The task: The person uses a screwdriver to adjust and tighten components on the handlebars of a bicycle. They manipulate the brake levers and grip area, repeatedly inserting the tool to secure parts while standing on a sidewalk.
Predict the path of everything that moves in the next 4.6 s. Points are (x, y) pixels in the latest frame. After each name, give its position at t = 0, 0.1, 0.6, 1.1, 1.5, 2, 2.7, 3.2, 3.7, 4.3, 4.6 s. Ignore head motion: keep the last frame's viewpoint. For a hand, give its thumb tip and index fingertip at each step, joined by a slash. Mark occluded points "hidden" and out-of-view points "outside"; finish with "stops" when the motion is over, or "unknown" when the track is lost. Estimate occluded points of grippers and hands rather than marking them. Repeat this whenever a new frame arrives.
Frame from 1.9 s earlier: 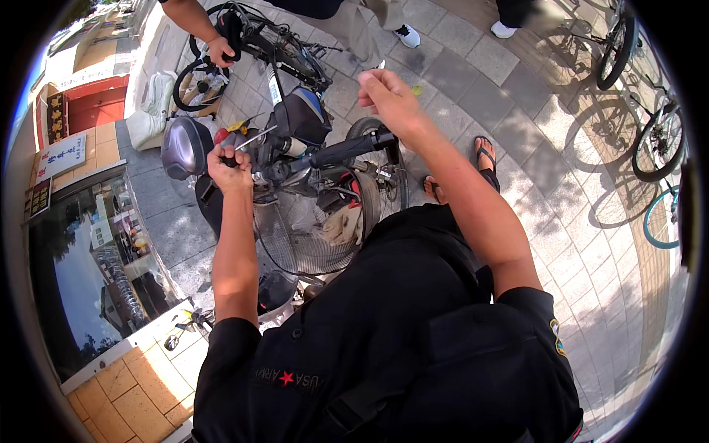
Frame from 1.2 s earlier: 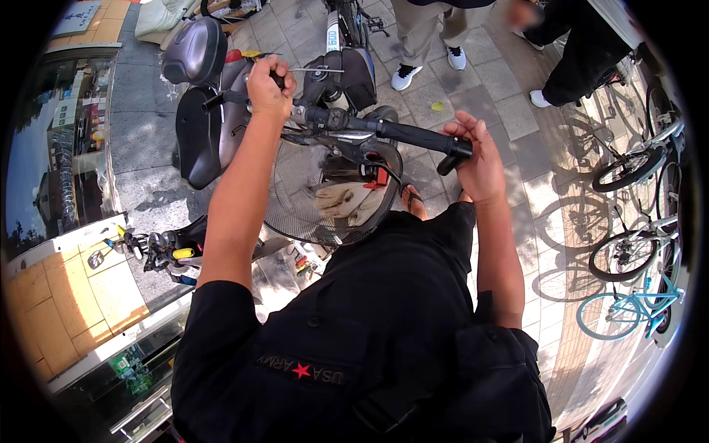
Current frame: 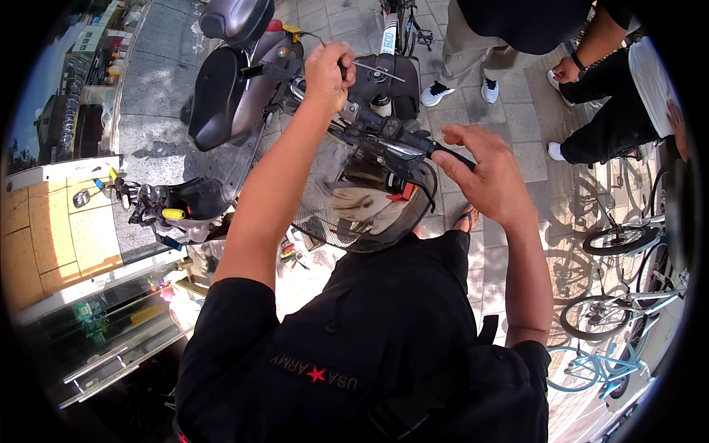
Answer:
black-handled screwdriver: (357, 65) (362, 62) (375, 65) (376, 64) (299, 75) (359, 228) (392, 287) (405, 195) (403, 189) (411, 190) (412, 189)
left hand: (343, 44)/(341, 51) (350, 43)/(346, 50) (368, 44)/(365, 50) (368, 39)/(367, 47) (260, 65)/(272, 79) (305, 200)/(329, 212) (364, 265)/(387, 273) (381, 159)/(388, 153) (385, 154)/(395, 159) (386, 144)/(401, 150) (388, 149)/(405, 155)
right hand: (439, 164)/(451, 129) (403, 148)/(421, 114) (390, 140)/(420, 126) (394, 142)/(425, 130) (455, 111)/(457, 108) (475, 146)/(467, 152) (395, 115)/(400, 126) (406, 107)/(406, 117) (415, 126)/(424, 131) (418, 118)/(416, 119) (418, 118)/(424, 124)

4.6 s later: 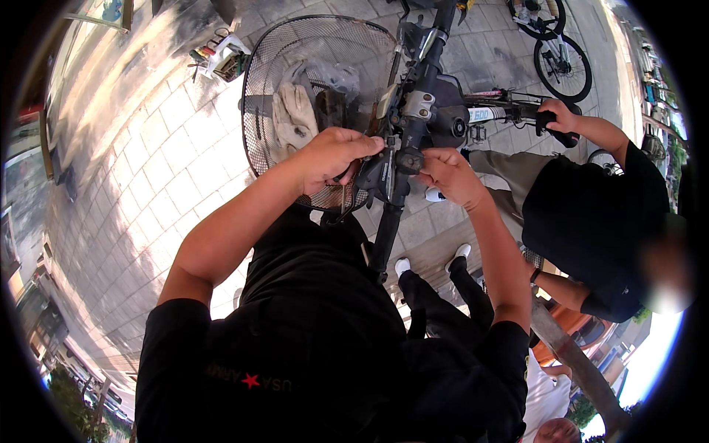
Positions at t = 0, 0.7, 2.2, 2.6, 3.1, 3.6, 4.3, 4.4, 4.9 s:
black-handled screwdriver: (343, 181) (342, 169) (355, 207) (351, 210) (348, 228) (348, 188) (352, 183) (352, 189) (348, 181)
left hand: (380, 144)/(376, 161) (388, 149)/(376, 156) (375, 201)/(394, 185) (370, 209)/(391, 190) (370, 192)/(383, 194) (385, 166)/(377, 172) (393, 167)/(386, 176) (395, 168)/(385, 177) (385, 161)/(377, 170)
right hand: (419, 164)/(413, 172) (423, 166)/(423, 172) (431, 175)/(434, 181) (432, 170)/(431, 171) (415, 168)/(431, 173) (415, 170)/(411, 169) (411, 175)/(419, 171) (412, 178)/(413, 182) (402, 169)/(414, 180)

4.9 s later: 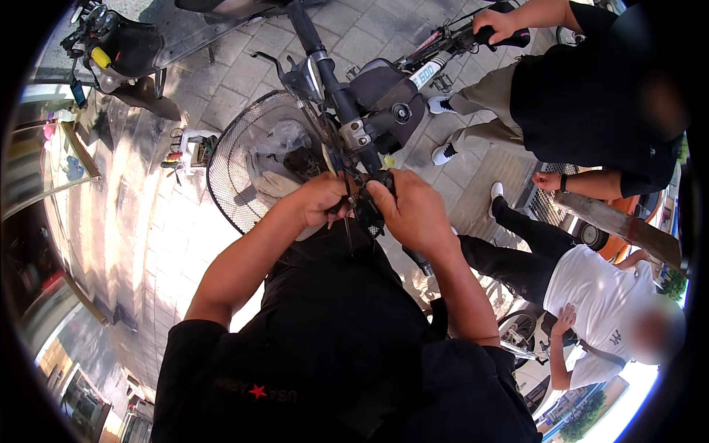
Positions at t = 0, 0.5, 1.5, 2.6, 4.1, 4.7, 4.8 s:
black-handled screwdriver: (342, 214) (342, 211) (349, 214) (350, 214) (354, 228) (347, 226) (348, 220)
left hand: (363, 180)/(361, 190) (362, 184)/(360, 191) (368, 178)/(369, 191) (368, 178)/(366, 191) (373, 190)/(380, 192) (370, 191)/(372, 190) (367, 190)/(370, 190)

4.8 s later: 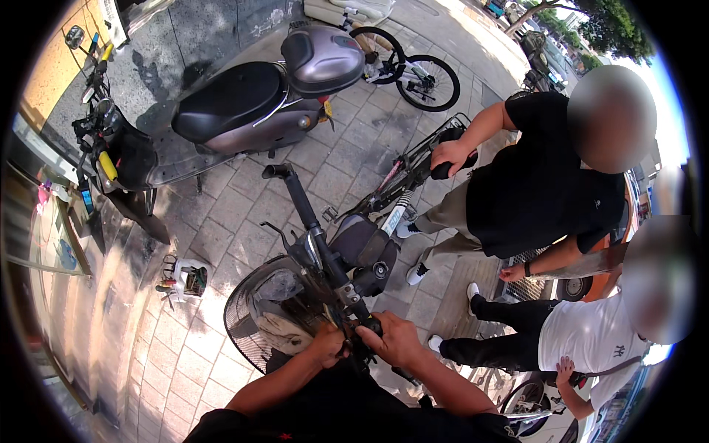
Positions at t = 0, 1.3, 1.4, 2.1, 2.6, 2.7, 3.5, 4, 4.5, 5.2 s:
black-handled screwdriver: (342, 351) (334, 341) (332, 343) (318, 332) (325, 340) (326, 340) (334, 344) (340, 348) (342, 347) (325, 353)
left hand: (355, 326)/(358, 325) (343, 312)/(346, 316) (340, 311)/(345, 318) (332, 302)/(332, 313) (339, 310)/(337, 320) (338, 311)/(338, 321) (346, 315)/(347, 323) (351, 318)/(355, 325) (352, 320)/(359, 322) (339, 327)/(343, 326)
right hand: (361, 332)/(372, 319) (359, 322)/(372, 322) (357, 322)/(370, 323) (345, 317)/(360, 315) (351, 321)/(367, 316) (352, 321)/(367, 317) (355, 323)/(373, 319) (356, 330)/(376, 315) (378, 328)/(370, 313) (364, 342)/(356, 318)

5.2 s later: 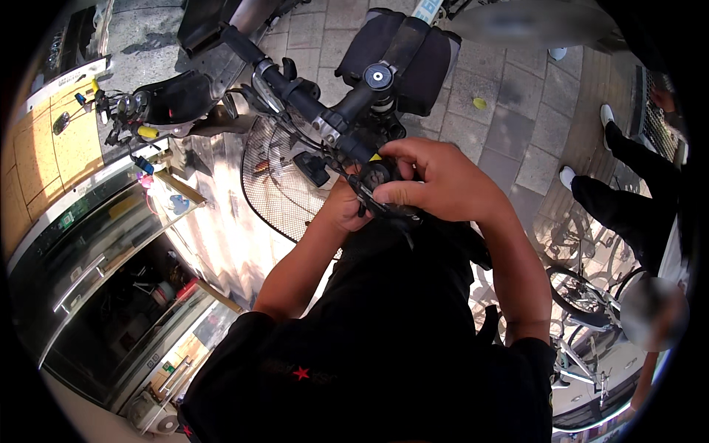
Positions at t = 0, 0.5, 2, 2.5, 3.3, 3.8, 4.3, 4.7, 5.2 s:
black-handled screwdriver: (361, 209) (306, 266) (265, 169) hidden hidden hidden hidden hidden hidden
large metal scissors with black handles: hidden hidden (262, 145) (267, 139) (245, 244) (377, 321) (496, 217) (448, 161) (435, 171)
left hand: (377, 170)/(389, 167) (268, 234)/(283, 242) (254, 149)/(256, 149) (257, 136)/(262, 138) (230, 240)/(248, 241) (300, 303)/(316, 289) (362, 225)/(342, 176) (383, 183)/(354, 152) (380, 179)/(350, 153)
right hand: (388, 199)/(388, 157) (382, 275)/(378, 250) (335, 243)/(344, 249) (305, 234)/(315, 237) (242, 272)/(240, 255) (346, 332)/(368, 314) (491, 258)/(521, 242) (470, 183)/(483, 160) (449, 190)/(460, 167)

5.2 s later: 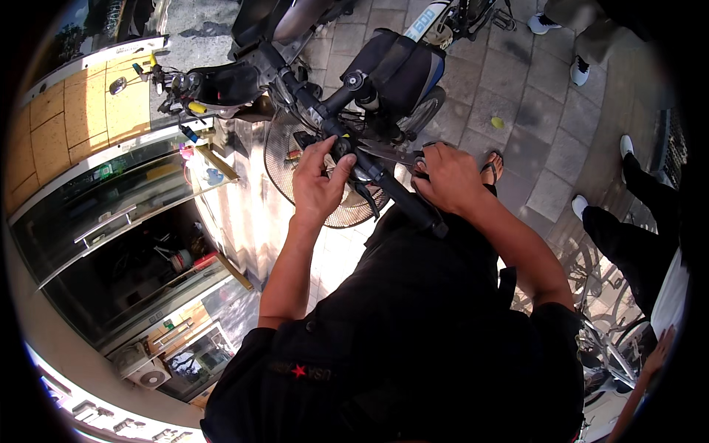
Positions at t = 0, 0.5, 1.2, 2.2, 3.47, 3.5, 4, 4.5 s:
large metal scissors with black handles: (403, 158) (402, 149) (408, 151) (409, 149) (392, 118) (390, 119) (419, 139) (393, 134)
right hand: (418, 177)/(430, 159) (428, 161)/(433, 148) (430, 160)/(437, 139) (427, 159)/(436, 143) (429, 111)/(421, 98) (428, 110)/(419, 96) (435, 146)/(444, 128) (418, 139)/(422, 122)

